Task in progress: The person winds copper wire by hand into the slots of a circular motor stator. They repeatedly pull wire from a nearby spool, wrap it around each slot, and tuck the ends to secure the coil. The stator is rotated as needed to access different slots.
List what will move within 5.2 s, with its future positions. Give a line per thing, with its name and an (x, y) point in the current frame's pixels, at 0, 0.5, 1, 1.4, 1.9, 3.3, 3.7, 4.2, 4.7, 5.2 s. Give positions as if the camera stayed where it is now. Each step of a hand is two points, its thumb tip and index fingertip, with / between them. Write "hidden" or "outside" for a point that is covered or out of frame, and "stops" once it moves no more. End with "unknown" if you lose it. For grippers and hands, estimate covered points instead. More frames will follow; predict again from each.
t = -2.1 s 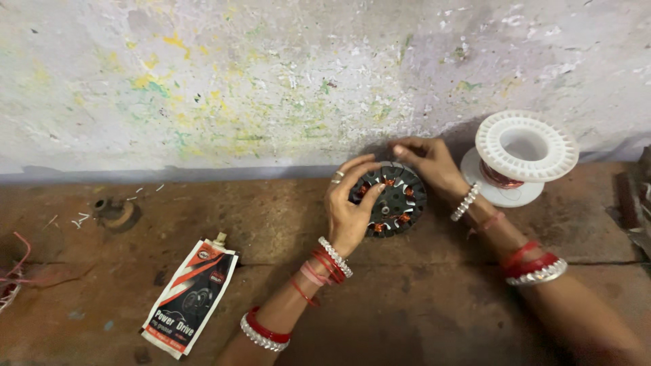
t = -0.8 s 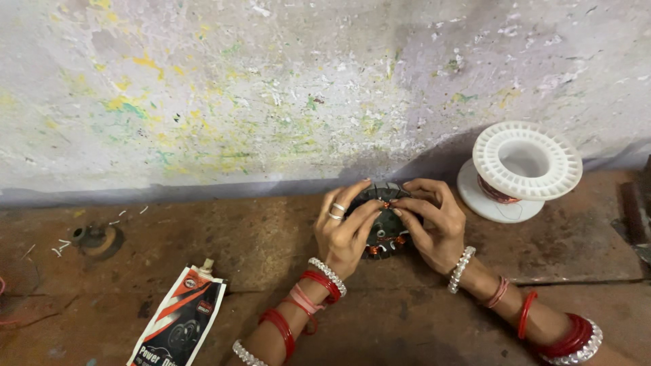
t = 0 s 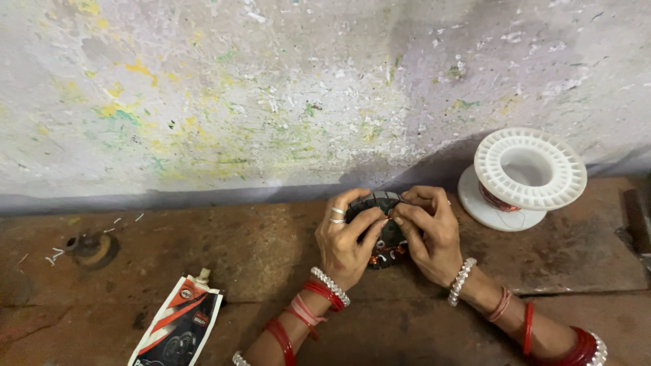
left hand: (382, 220)/(378, 210) (377, 212)/(355, 176) (376, 213)/(363, 185) (375, 213)/(368, 201) (375, 214)/(370, 204) (373, 212)/(367, 202) (374, 211)/(368, 201) (387, 246)/(387, 232) (382, 229)/(376, 222) (380, 226)/(371, 225)
right hand: (398, 217)/(398, 206) (399, 217)/(399, 210) (423, 195)/(420, 173) (414, 199)/(413, 193) (417, 201)/(421, 193) (397, 251)/(401, 247) (396, 255)/(398, 251) (395, 254)/(398, 248) (390, 193)/(397, 186) (373, 185)/(377, 183)

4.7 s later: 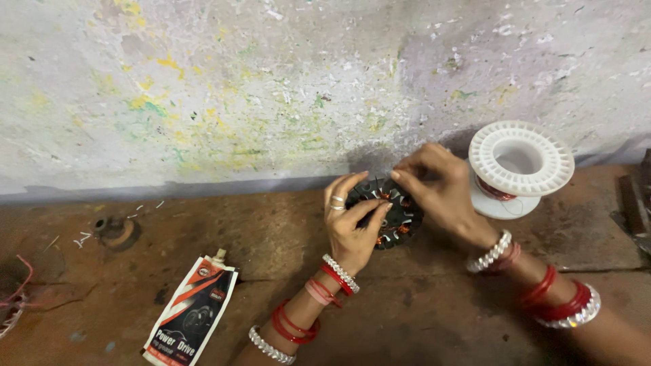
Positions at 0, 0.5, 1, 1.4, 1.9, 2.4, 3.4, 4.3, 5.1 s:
left hand: (387, 206)/(381, 200) (385, 205)/(377, 203) (378, 198)/(360, 172) (384, 194)/(362, 158) (386, 198)/(371, 166) (383, 193)/(371, 172) (384, 194)/(371, 174) (383, 193)/(367, 181) (388, 205)/(398, 203)
right hand: (394, 174)/(401, 167) (379, 169)/(383, 167) (389, 185)/(393, 187) (385, 183)/(395, 188) (384, 182)/(398, 189) (384, 179)/(396, 188) (410, 176)/(412, 170) (409, 225)/(410, 219) (407, 229)/(409, 221)

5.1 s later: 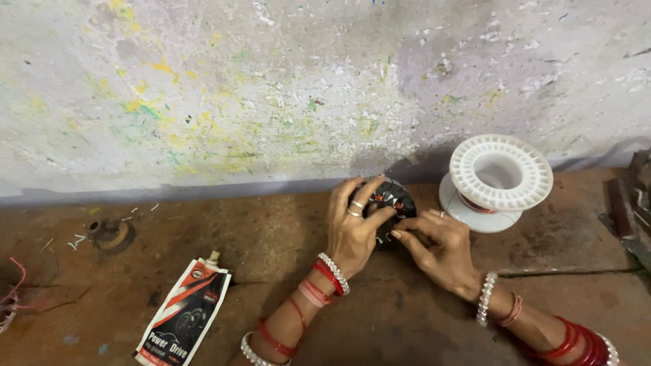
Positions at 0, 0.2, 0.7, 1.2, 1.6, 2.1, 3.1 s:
white spool of copper wire: (494, 184) (494, 184) (498, 183) (492, 173) (504, 174) stops
left hand: (380, 210)/(390, 208) (382, 220)/(387, 212) (397, 222)/(389, 211) (389, 213)/(384, 210) (383, 210)/(376, 212) (376, 207)/(373, 203) (374, 206)/(364, 202)
right hand: (398, 234)/(401, 225) (402, 233)/(403, 225) (446, 174)/(477, 143) (474, 199)/(476, 135) (511, 167)/(488, 132) (396, 190)/(392, 187) (379, 178)/(380, 180)

